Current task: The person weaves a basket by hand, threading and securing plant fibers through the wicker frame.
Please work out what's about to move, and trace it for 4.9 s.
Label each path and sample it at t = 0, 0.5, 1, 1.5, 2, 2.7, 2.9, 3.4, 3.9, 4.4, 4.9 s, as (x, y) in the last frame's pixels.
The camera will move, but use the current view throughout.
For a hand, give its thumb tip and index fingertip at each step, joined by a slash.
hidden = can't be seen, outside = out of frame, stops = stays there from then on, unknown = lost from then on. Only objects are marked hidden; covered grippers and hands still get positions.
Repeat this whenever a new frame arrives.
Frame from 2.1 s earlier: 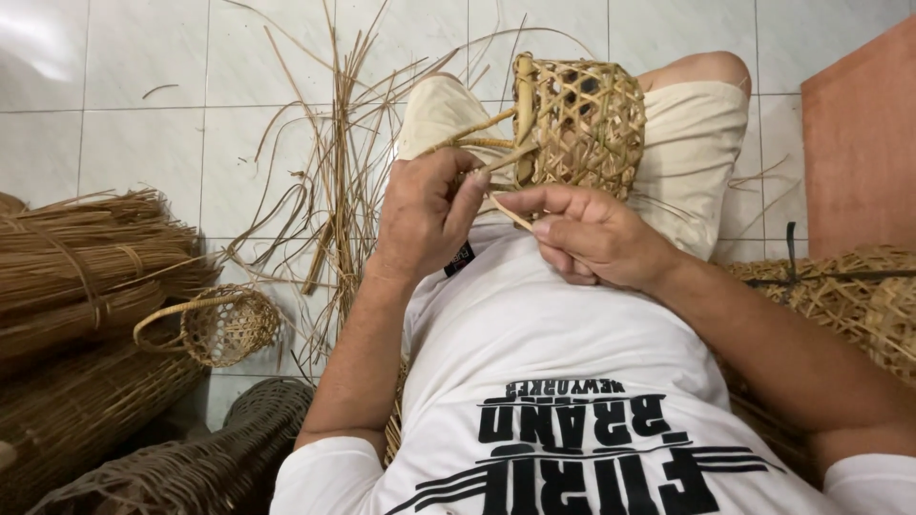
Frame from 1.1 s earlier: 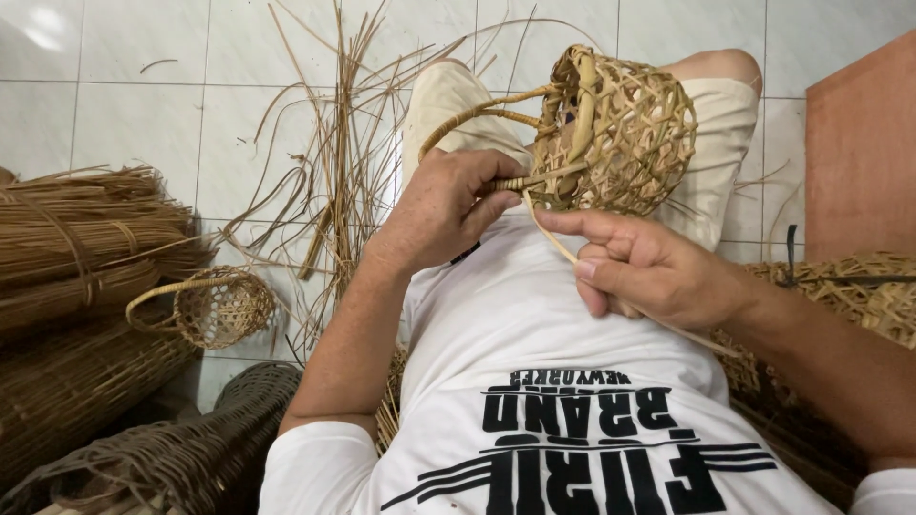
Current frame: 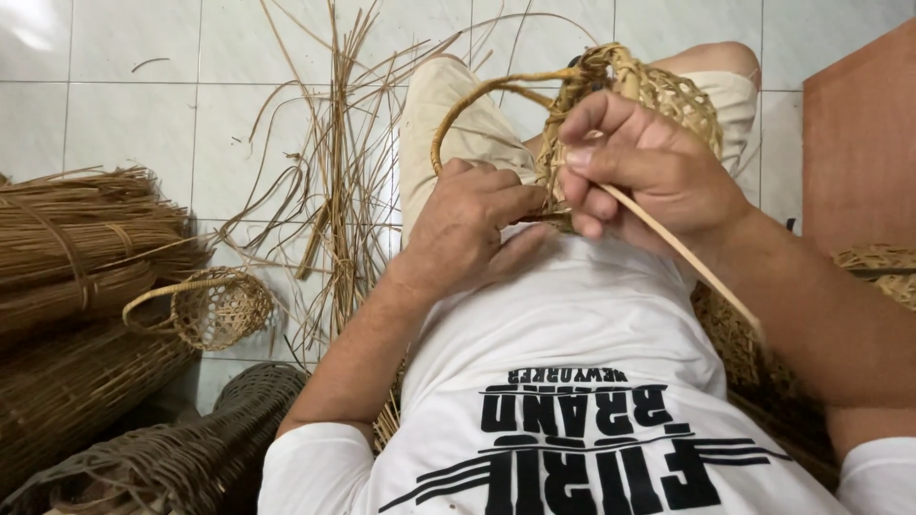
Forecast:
small woven basket with wrapped handle: (630, 100) (586, 135) (674, 180) (631, 225) (628, 219) (654, 223) (646, 224) (682, 182) (641, 157) (616, 180) (626, 192)
long thin rattan strip: (658, 229) (650, 129) (635, 66) (604, 37) (630, 27) (651, 51) (625, 59) (760, 81) (713, 109) (688, 105) (691, 93)
left hand: (555, 233)/(544, 210) (518, 184)/(503, 181) (579, 218)/(559, 212) (584, 175)/(558, 176) (567, 180)/(556, 151) (607, 171)/(575, 158) (601, 182)/(577, 155) (636, 292)/(604, 266) (583, 181)/(595, 173) (609, 188)/(608, 138) (636, 183)/(587, 173)
right hand: (573, 162)/(569, 141) (813, 111)/(757, 86) outside (598, 166)/(590, 170) (589, 154)/(577, 161) (613, 151)/(612, 163) (606, 154)/(592, 161) (637, 309)/(637, 253) (591, 220)/(614, 203) (592, 209)/(622, 196) (612, 205)/(603, 197)

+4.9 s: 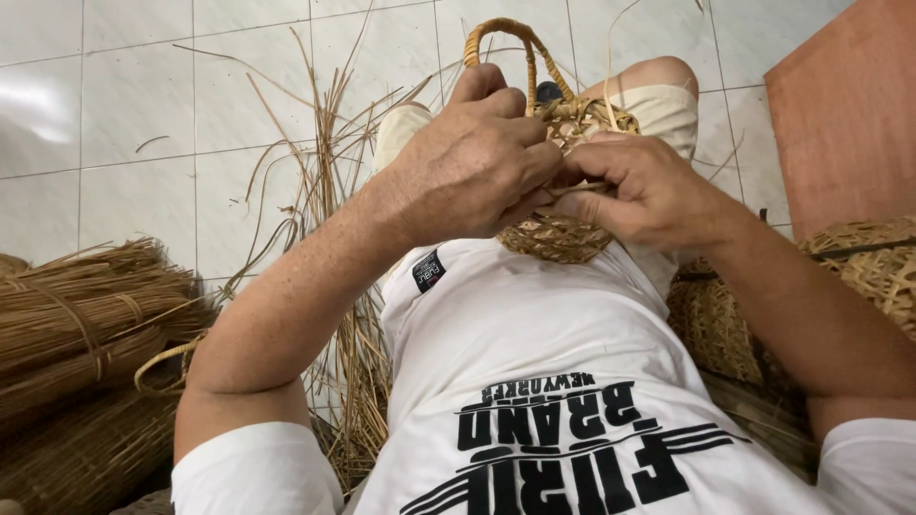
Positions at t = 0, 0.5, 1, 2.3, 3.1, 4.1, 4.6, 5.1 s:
small woven basket with wrapped handle: (565, 193) (554, 201) (559, 163) (548, 187) (550, 162) (553, 170) (550, 153) (478, 188)
long thin rattan strip: (608, 97) (598, 89) (616, 95) (598, 100) (609, 121) (595, 125) (578, 133) (584, 133)
left hand: (567, 183)/(524, 180) (544, 182)/(519, 169) (559, 236)/(512, 120) (575, 121)/(579, 106) (555, 211)/(555, 181) (559, 204)/(558, 193) (547, 195)/(538, 205) (450, 166)/(457, 166)
right hand: (558, 207)/(551, 201) (555, 192)/(550, 193) (578, 237)/(573, 232) (544, 245)/(546, 244) (562, 210)/(567, 218) (577, 192)/(576, 214) (565, 184)/(582, 177) (667, 114)/(673, 112)

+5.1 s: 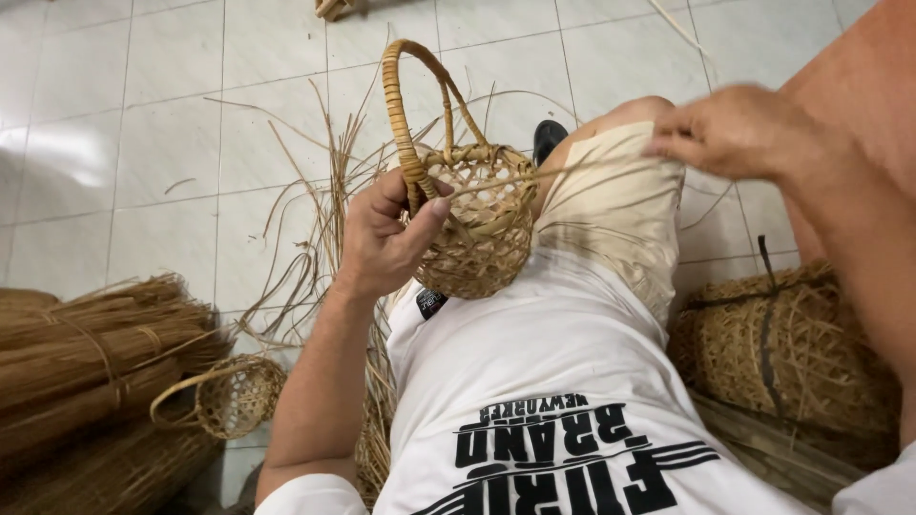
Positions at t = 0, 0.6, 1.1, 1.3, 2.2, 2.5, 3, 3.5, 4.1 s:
small woven basket with wrapped handle: (469, 217) (442, 233) (405, 229) (381, 221) (413, 210) (461, 227) (475, 227) (477, 232) (465, 231)
long thin rattan strip: (572, 167) (559, 163) (551, 137) (539, 172) (609, 182) (614, 166) (602, 58) (546, 77) (529, 83)
left hand: (443, 199)/(450, 198) (396, 219)/(404, 212) (349, 208)/(359, 204) (318, 204)/(326, 197) (367, 168)/(364, 185) (449, 200)/(451, 209) (475, 201)/(437, 217) (477, 205)/(455, 214) (473, 211)/(458, 211)
right hand: (646, 149)/(654, 147) (658, 156)/(659, 135) (727, 118)/(698, 108) (690, 186)/(684, 176) (651, 216)/(646, 180) (660, 215)/(662, 182) (616, 130)/(609, 125) (486, 184)/(474, 183) (494, 191)/(476, 187)

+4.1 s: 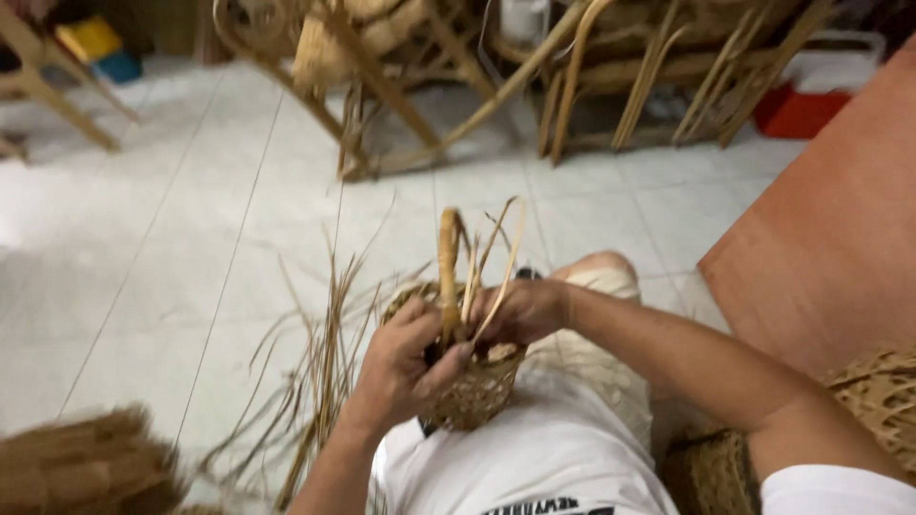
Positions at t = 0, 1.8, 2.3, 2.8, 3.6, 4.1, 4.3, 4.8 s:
small woven basket with wrapped handle: (461, 365) (395, 283) (329, 302) (297, 327) (427, 300) (471, 339) (476, 337) (473, 331)
long thin rattan strip: (512, 250) (468, 339) (473, 288) (479, 238) (476, 485) (438, 420) (499, 491) (526, 431)
left hand: (468, 348)/(456, 347) (357, 262)/(361, 272) (269, 289)/(275, 301) (245, 311)/(250, 324) (411, 324)/(409, 318) (415, 313)/(417, 303) (436, 317)/(436, 310) (448, 322)/(446, 314)
right hand: (485, 331)/(470, 327) (549, 368)/(558, 382) unknown

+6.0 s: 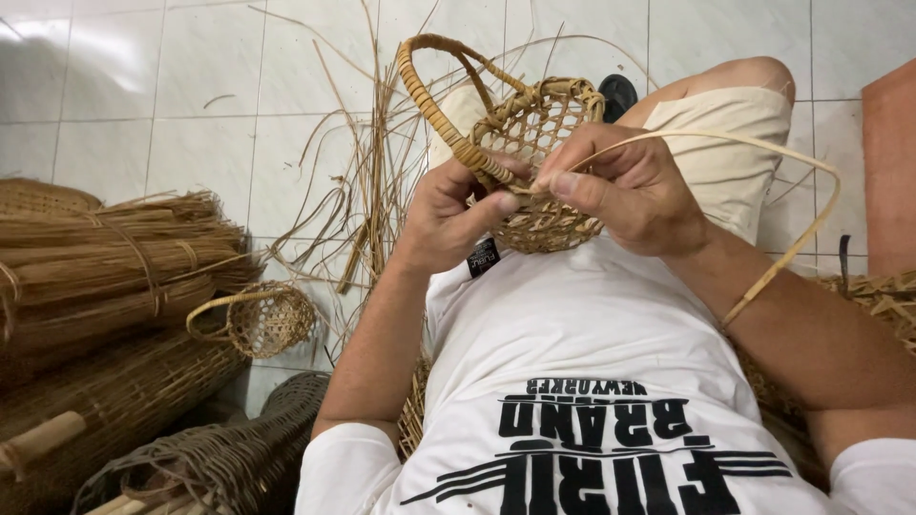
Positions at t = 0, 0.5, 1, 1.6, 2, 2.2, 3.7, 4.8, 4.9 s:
small woven basket with wrapped handle: (537, 164) (533, 158) (536, 160) (540, 148) (538, 166) (548, 165) (551, 198) stops
long thin rattan strip: (759, 143) (811, 162) (787, 123) (713, 163) (747, 70) (759, 68) (576, 162) (667, 74) (659, 67)
left hand: (518, 197)/(523, 167) (499, 183)/(506, 166) (500, 184)/(505, 167) (475, 168)/(482, 166) (496, 195)/(494, 177) (510, 189)/(508, 172) (530, 189)/(531, 181) (524, 196)/(525, 161) (517, 186)/(519, 159)
right hand: (552, 176)/(550, 183) (537, 174)/(542, 192) (549, 176)/(543, 186) (515, 205)/(513, 212) (530, 140)/(530, 143) (538, 146)/(539, 154) (633, 19)/(610, 13) (532, 153)/(538, 157) (524, 152)/(531, 155)

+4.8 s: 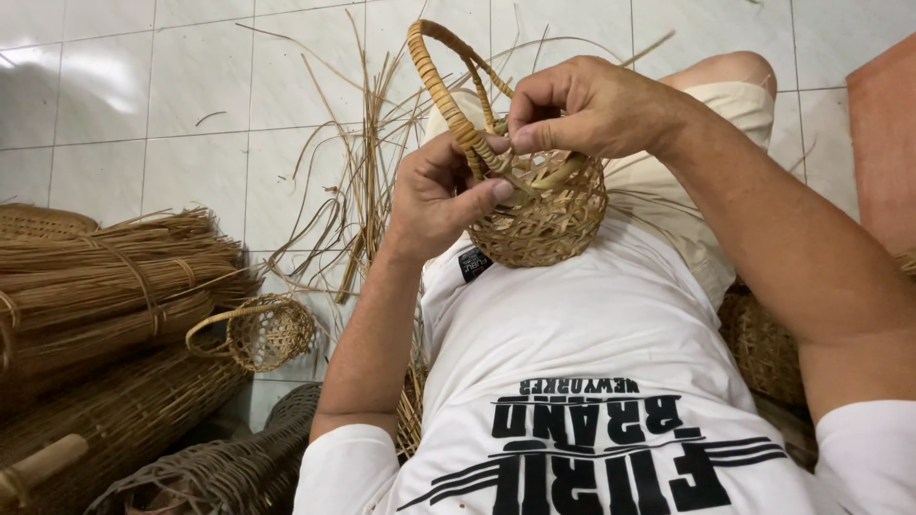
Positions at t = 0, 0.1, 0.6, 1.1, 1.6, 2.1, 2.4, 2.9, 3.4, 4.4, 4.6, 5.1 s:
small woven basket with wrapped handle: (534, 193) (532, 190) (525, 184) (459, 232) (461, 241) (458, 238) (440, 199) (459, 224) (513, 187) (545, 195) (539, 188) (501, 136)
long thin rattan strip: (637, 57) (629, 52) (505, 160) (510, 165) (522, 211) (539, 208) (560, 152) (550, 179) (619, 28) (546, 85) (544, 70) (489, 30)
left hand: (504, 183)/(504, 149) (497, 174)/(498, 147) (489, 201)/(489, 183) (366, 218)/(371, 211) (344, 254)/(350, 246) (348, 255)/(355, 246) (368, 206)/(377, 189) (438, 196)/(443, 180) (494, 159)/(501, 143) (523, 175)/(530, 157) (518, 175)/(520, 156) (482, 138)/(480, 124)
right hand: (512, 143)/(518, 147) (504, 142)/(512, 145) (510, 158)/(505, 130) (564, 166)/(569, 152) (598, 202)/(578, 178) (633, 174)/(629, 172) (688, 157)/(680, 149) (664, 210)/(644, 207) (664, 4)/outside (535, 184)/(517, 193) (524, 247)/(491, 202) (520, 162)/(536, 150)

